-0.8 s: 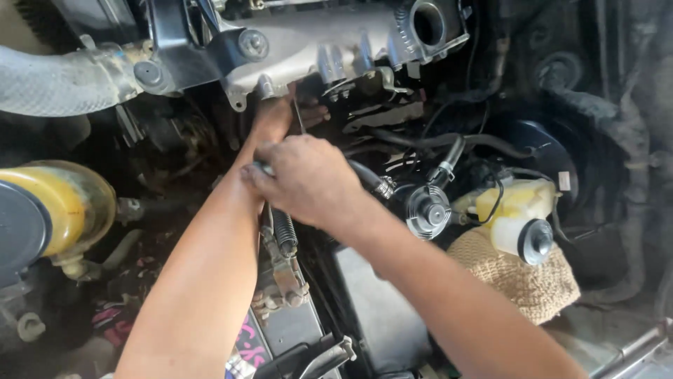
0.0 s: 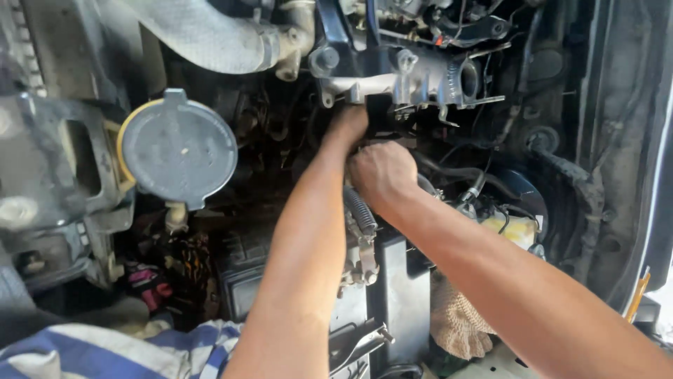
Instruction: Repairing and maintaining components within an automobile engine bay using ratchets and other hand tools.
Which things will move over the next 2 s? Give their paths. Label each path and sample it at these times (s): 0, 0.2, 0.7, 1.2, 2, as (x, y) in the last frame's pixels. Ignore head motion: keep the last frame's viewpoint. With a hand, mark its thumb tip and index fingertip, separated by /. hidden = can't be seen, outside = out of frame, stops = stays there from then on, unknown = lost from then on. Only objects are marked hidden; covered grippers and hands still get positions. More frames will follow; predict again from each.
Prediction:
left hand: (367, 99)/(367, 103) (364, 103)/(364, 105) (368, 102)/(365, 102) (361, 105)/(357, 98) (356, 116)/(355, 116)
right hand: (366, 171)/(367, 174) (364, 167)/(370, 168) (371, 172)/(377, 175) (372, 185)/(370, 189) (362, 200)/(373, 186)

